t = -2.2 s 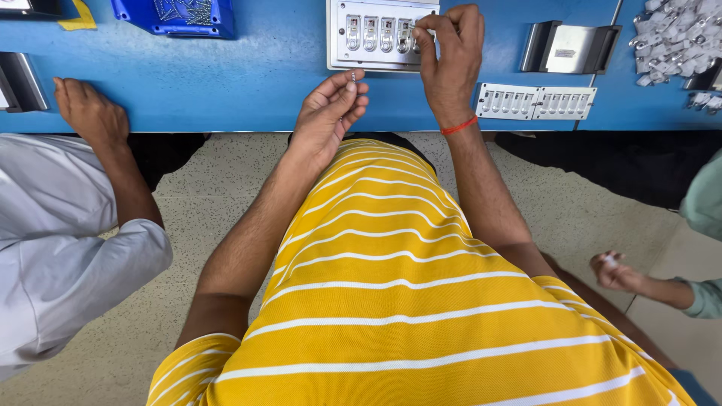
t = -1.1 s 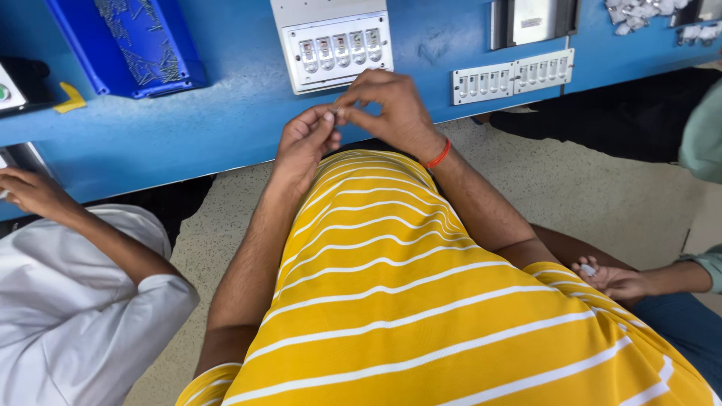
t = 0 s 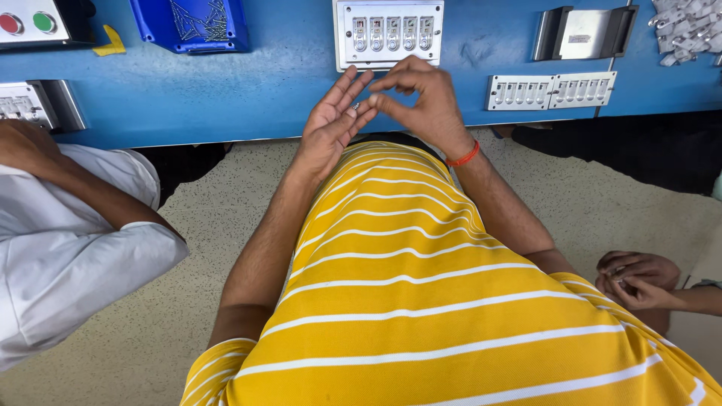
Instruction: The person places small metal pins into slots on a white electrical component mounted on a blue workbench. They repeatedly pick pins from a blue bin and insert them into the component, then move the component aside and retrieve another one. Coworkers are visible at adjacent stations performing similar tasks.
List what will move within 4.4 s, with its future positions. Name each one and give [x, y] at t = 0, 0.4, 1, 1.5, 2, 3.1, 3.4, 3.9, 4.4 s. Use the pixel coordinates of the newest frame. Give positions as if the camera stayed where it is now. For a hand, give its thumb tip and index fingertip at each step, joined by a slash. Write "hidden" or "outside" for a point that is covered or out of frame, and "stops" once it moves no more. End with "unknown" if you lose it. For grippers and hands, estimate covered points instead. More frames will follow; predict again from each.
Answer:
bunch of small metal pins: [355, 107] [369, 113] [371, 110] [375, 96] [375, 92] [359, 92] [363, 90] [364, 85] hidden
left hand: [356, 108]/[354, 66] [369, 116]/[366, 66] [372, 112]/[370, 71] [374, 105]/[375, 94] [376, 99]/[381, 92] [359, 95]/[364, 85] [361, 93]/[367, 84] [362, 89]/[367, 80] [361, 83]/[366, 72]
right hand: [375, 102]/[375, 87] [375, 117]/[368, 106] [379, 113]/[375, 102] [381, 93]/[385, 89] [382, 94]/[389, 89] [390, 27]/[396, 21] [396, 24]/[397, 8] [386, 54]/[391, 4] [385, 57]/[380, 11]

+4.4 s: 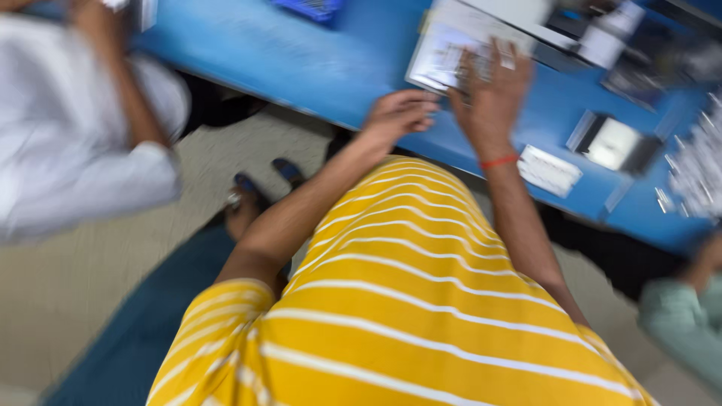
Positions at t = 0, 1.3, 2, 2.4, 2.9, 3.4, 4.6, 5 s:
metal five-slot tray with white components: [465, 68] [465, 68] [465, 68] [465, 68] [465, 68] [465, 68] [465, 68] [487, 28]
bunch of small metal pins: hidden hidden [442, 90] [438, 99] [439, 93] [435, 86] [399, 72] [388, 87]
left hand: [428, 106]/[433, 99] [425, 84]/[434, 74] [441, 89]/[447, 85] [441, 90]/[445, 90] [443, 84]/[446, 83] [436, 78]/[445, 77] [401, 69]/[411, 66] [384, 73]/[395, 74]
right hand: [453, 93]/[468, 53] [464, 61]/[486, 13] [458, 80]/[462, 68] [453, 85]/[456, 76] [452, 85]/[456, 76] [481, 24]/[486, 16] [465, 23]/[477, 10] [477, 63]/[494, 3]

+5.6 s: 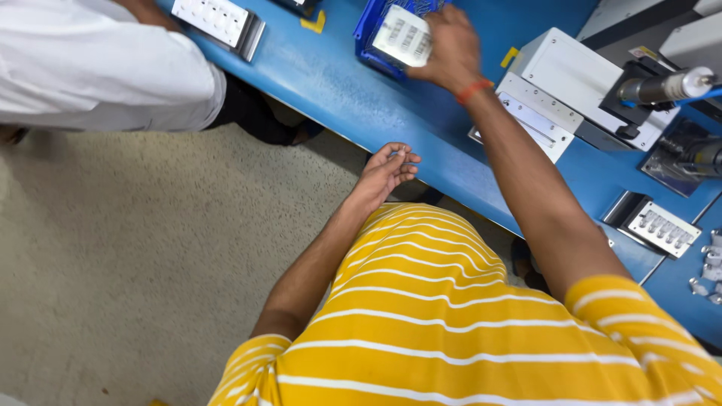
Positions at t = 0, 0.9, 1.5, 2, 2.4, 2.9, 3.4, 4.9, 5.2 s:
metal five-slot tray with white components: [408, 39] [273, 26] stops
metal five-slot tray with white components: [663, 230] [663, 230] [630, 232] [551, 145] [521, 129] [542, 135] [566, 148] stops
small white plastic component: hidden hidden hidden hidden hidden hidden hidden [560, 245] [541, 239]
bunch of small metal pins: [397, 156] [422, 151] hidden hidden hidden hidden hidden hidden hidden
left hand: [400, 150]/[407, 150] [424, 144]/[427, 141] [443, 158]/[440, 162] [443, 155]/[437, 164] [424, 151]/[416, 159] [417, 143]/[412, 153] [355, 162]/[357, 172] [448, 175]/[444, 183] [445, 184]/[443, 188]
right hand: [413, 70]/[428, 27] [547, 216]/[551, 213] [597, 237]/[623, 211] [504, 162]/[533, 105] [482, 144]/[508, 91] [489, 149]/[533, 101] unknown

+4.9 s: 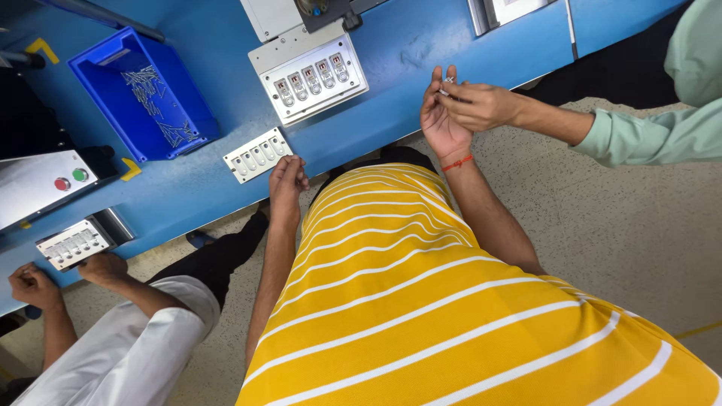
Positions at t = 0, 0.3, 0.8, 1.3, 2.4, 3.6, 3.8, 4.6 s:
metal five-slot tray: [258, 155] [258, 155] [258, 155] [258, 155] [258, 155] [258, 155] [258, 155] [269, 99]
small white plastic component: [447, 86] [428, 100] [350, 133] [299, 136] [88, 251] [64, 254] [58, 254] [33, 253]
left hand: [295, 158]/[301, 166] [302, 165]/[309, 166] [338, 155]/[324, 127] [308, 146]/[299, 129] [95, 254]/[97, 253] [85, 241]/[88, 247] [168, 181]/[169, 181] [265, 137]/[271, 131]
right hand: [460, 83]/[448, 66] [446, 82]/[421, 81] [352, 132]/[333, 110] [301, 133]/[281, 113] [279, 122]/[272, 109] [300, 114]/[292, 101] [306, 117]/[299, 108] [319, 107]/[311, 85]

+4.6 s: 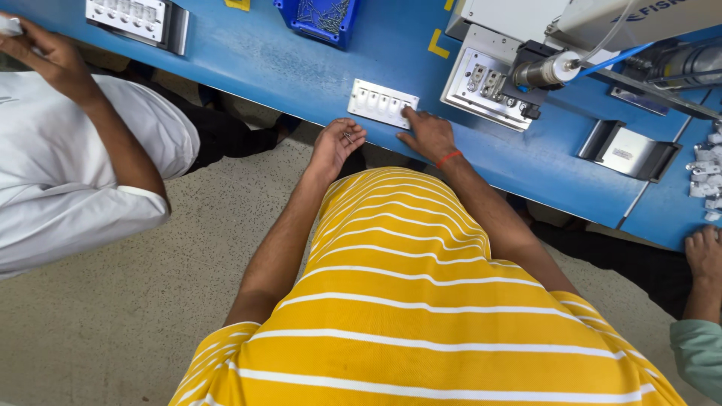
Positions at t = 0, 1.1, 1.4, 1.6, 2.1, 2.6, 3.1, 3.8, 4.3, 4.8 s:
metal five-slot tray: [382, 104] [579, 164] [617, 166] [627, 174] [617, 185] stops
bunch of small metal pins: [349, 135] [388, 127] [378, 129] [372, 130] hidden hidden hidden hidden hidden outside
left hand: [344, 122]/[351, 121] [383, 116]/[396, 111] [370, 119]/[382, 118] [367, 115]/[380, 113] [369, 91]/[378, 101] [377, 78]/[385, 88] [380, 79]/[388, 89] [329, 7]/[329, 7] [338, 28]/[327, 22] outside
right hand: [397, 136]/[405, 116] [562, 187]/[581, 183] [607, 190]/[621, 188] [612, 193]/[639, 192] [501, 155]/[563, 158] [499, 147]/[563, 152] [499, 147]/[560, 151] [493, 171]/[554, 174] [488, 171]/[544, 176] [485, 170]/[545, 173]

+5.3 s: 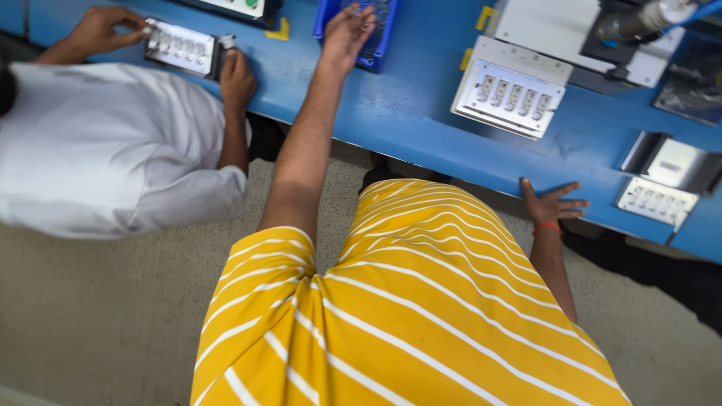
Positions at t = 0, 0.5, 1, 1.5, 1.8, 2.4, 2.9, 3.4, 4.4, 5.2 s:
bunch of small metal pins: [359, 19] [353, 9] [398, 66] [458, 143] [466, 159] [445, 148] [439, 151] [468, 157] [443, 144] [464, 143]
left hand: [360, 13]/[358, 1] [353, 6]/[360, 1] [353, 2]/[358, 3] [463, 140]/[469, 144] [470, 159]/[473, 163] [447, 138]/[458, 136] [443, 144]/[453, 136] [476, 159]/[487, 125] [449, 147]/[452, 117] [469, 148]/[466, 113]
right hand: [522, 179]/[584, 182] [522, 172]/[589, 175] [525, 170]/[593, 172] [494, 161]/[499, 145] [481, 164]/[483, 150] [550, 109]/[555, 105] [534, 103]/[540, 99] [486, 156]/[486, 145] [527, 101]/[530, 98] [469, 143]/[477, 140]

